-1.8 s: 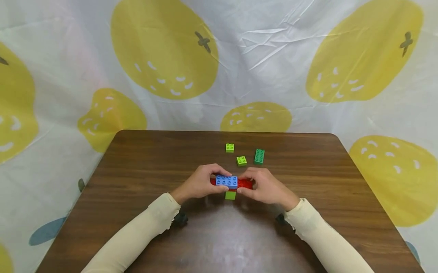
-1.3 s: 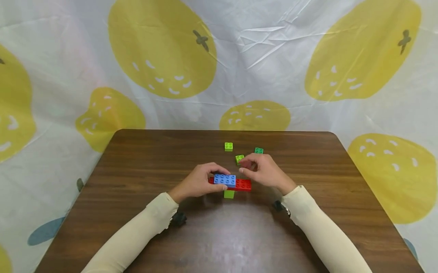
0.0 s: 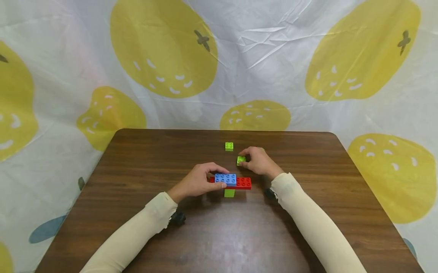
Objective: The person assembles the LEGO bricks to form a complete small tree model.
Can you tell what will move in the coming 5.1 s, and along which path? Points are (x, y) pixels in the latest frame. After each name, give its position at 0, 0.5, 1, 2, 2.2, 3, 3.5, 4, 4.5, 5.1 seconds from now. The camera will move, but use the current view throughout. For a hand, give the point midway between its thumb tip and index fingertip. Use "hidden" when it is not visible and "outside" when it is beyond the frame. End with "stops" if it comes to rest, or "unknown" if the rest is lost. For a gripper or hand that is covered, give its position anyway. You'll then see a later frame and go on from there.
lime green square brick: (241, 161) (243, 162) (243, 168) (241, 179) stops
right hand: (240, 159) (241, 161) (242, 167) (239, 177) (238, 178) (239, 178) (242, 171) (247, 160) (254, 151) (255, 155)

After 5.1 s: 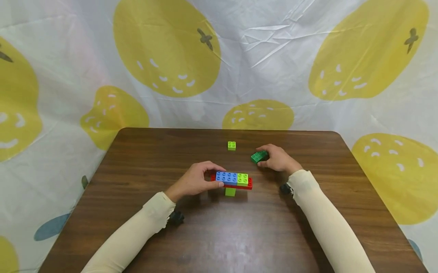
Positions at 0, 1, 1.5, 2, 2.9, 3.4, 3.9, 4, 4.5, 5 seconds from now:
dark green rectangular brick: (259, 156) (256, 159) (251, 159) (245, 164) (233, 174) stops
right hand: (257, 155) (257, 158) (252, 160) (246, 165) (234, 174) stops

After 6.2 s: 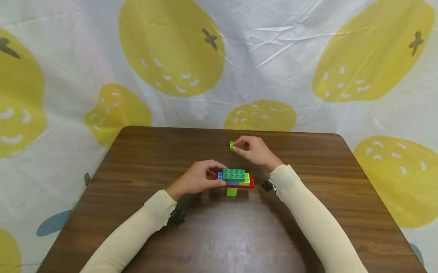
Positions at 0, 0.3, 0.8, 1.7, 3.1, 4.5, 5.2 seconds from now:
lime green square brick: (233, 146) (233, 146) (234, 145) (235, 144) (237, 163) (236, 171) (235, 171)
right hand: (236, 148) (234, 143) (235, 143) (236, 144) (237, 163) (235, 172) (235, 172)

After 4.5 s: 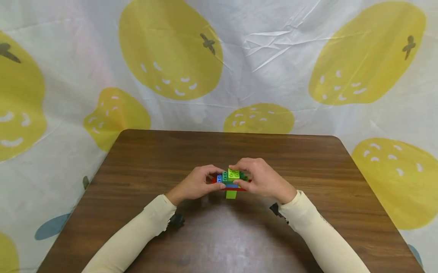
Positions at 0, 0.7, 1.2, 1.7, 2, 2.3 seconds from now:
dark green rectangular brick: (233, 180) (232, 180) (233, 179) (233, 179) (233, 177) (233, 170)
lime green square brick: (234, 173) (233, 173) (234, 173) (234, 173) (233, 170) (233, 162)
right hand: (233, 174) (233, 174) (239, 173) (243, 177) (243, 175) (244, 171)

